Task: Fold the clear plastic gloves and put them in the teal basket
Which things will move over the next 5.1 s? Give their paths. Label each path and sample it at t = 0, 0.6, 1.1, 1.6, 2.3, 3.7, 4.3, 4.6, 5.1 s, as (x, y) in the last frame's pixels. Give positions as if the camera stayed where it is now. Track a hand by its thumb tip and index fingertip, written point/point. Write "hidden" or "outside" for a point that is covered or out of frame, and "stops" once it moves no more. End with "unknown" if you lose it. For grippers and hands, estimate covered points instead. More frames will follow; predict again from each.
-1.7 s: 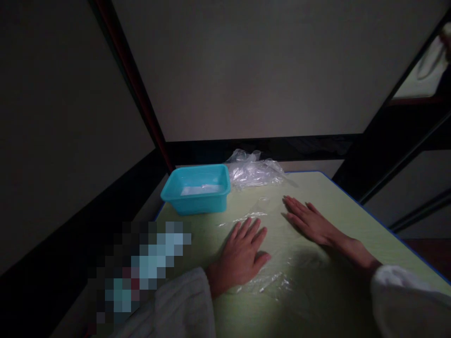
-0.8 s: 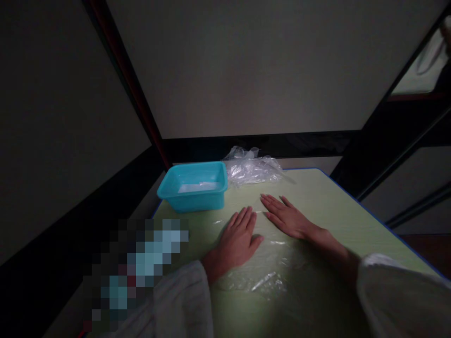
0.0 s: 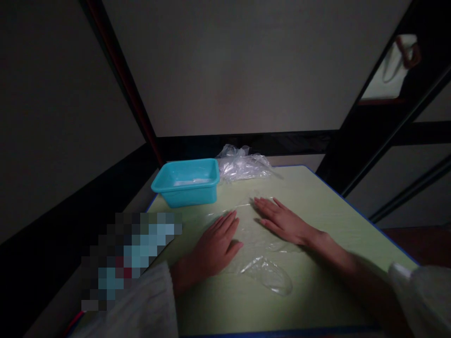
clear plastic glove: (254, 240) (254, 240) (254, 240) (247, 232) (244, 230) (245, 227) stops
left hand: (239, 243)/(241, 221) (240, 256)/(245, 226) (238, 246)/(244, 221) (241, 258)/(248, 267) (242, 262)/(248, 269) (249, 272)/(260, 254) (257, 299)/(266, 256) (255, 294)/(266, 257) (251, 278)/(256, 244)
right hand: (259, 221)/(251, 203) (262, 234)/(255, 206) (263, 226)/(256, 208) (290, 302)/(282, 287) (297, 280)/(283, 283) (263, 225)/(256, 220) (266, 227)/(252, 223) (265, 231)/(246, 225) (268, 232)/(249, 225)

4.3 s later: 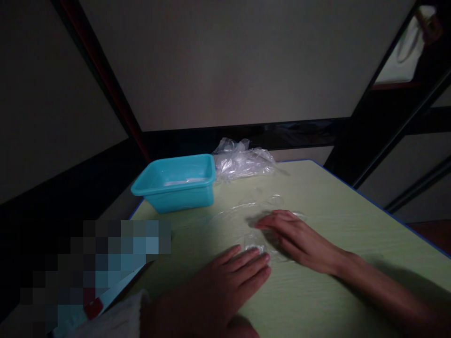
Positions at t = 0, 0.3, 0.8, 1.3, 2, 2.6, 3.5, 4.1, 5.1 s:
clear plastic glove: (247, 235) (245, 234) (247, 233) (249, 235) (259, 252) (267, 256) (269, 266) stops
left hand: outside/(277, 274) (267, 334)/(277, 275) (259, 307)/(263, 257) (241, 269)/(251, 257) (278, 333)/(285, 306) (273, 330)/(290, 318) (213, 218)/(212, 223) (225, 221)/(222, 211) (228, 245)/(238, 224)
right hand: (274, 234)/(256, 230) (273, 240)/(250, 233) (277, 240)/(252, 233) (286, 231)/(262, 226) (281, 232)/(259, 223) (282, 238)/(256, 227) (275, 238)/(250, 226) (271, 245)/(251, 239) (275, 236)/(256, 229)

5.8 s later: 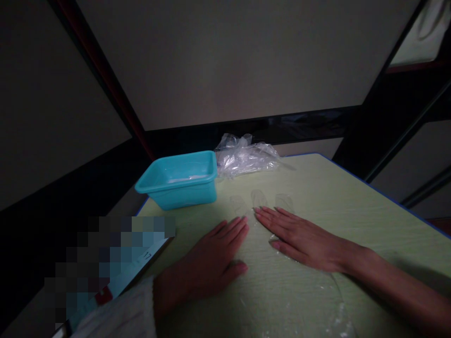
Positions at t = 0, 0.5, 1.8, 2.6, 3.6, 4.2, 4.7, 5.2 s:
clear plastic glove: (272, 264) (272, 265) (274, 267) (277, 267) stops
left hand: (245, 269)/(251, 229) (246, 269)/(252, 228) (235, 245)/(248, 247) (263, 270)/(277, 232) (262, 270)/(278, 235) (265, 273)/(279, 236) stops
right hand: (270, 245)/(254, 218) (272, 251)/(255, 218) (268, 250)/(256, 205) unknown

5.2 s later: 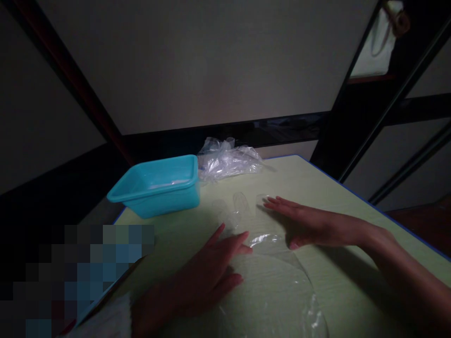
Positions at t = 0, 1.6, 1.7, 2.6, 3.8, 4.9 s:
clear plastic glove: (259, 269) (252, 258) (252, 259) (251, 250) (248, 241) (244, 234)
left hand: (243, 277)/(253, 237) (215, 248)/(222, 252) (216, 248)/(223, 255) (225, 280)/(230, 285) (228, 245)/(225, 251) (223, 253)/(216, 225)

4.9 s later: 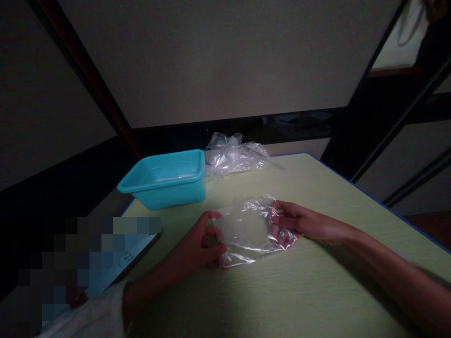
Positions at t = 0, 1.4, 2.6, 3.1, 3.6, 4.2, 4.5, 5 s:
left hand: (228, 248)/(221, 220) (229, 244)/(218, 217) (225, 234)/(210, 209) (220, 222)/(207, 202) (216, 222)/(210, 202) (215, 216)/(206, 199) (224, 237)/(232, 220) (254, 287)/(250, 232)
right hand: (265, 220)/(271, 220) (281, 231)/(274, 206) (275, 210)/(273, 198) (267, 203)/(270, 202) (269, 200)/(269, 206) (267, 199)/(269, 204) (272, 206)/(260, 205) (248, 242)/(238, 218)

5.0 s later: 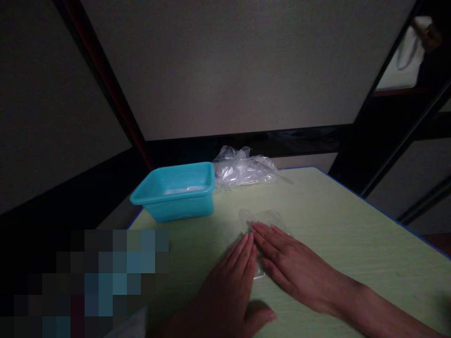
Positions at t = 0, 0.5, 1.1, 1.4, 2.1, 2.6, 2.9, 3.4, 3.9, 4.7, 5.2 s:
clear plastic glove: (255, 245) (255, 245) (255, 245) (262, 245) (263, 237) (265, 238) (271, 275) (257, 265) (258, 263) (252, 264) (254, 264)
left hand: (267, 316)/(261, 250) (266, 317)/(259, 252) (262, 323)/(274, 262) (243, 296)/(252, 252) (240, 278)/(248, 256) (232, 243)/(232, 256) (231, 239)/(225, 245) (233, 236)/(222, 241) (234, 233)/(223, 237) (214, 229)/(205, 207) (214, 236)/(215, 222)
right hand: (259, 262)/(247, 234) (269, 299)/(254, 238) (291, 292)/(266, 227) (303, 265)/(300, 270) (302, 248)/(295, 254) (295, 218)/(299, 227) (289, 219)/(293, 225) (273, 227)/(281, 231) (274, 221)/(284, 234) (291, 258)/(313, 268) (295, 268)/(296, 272)

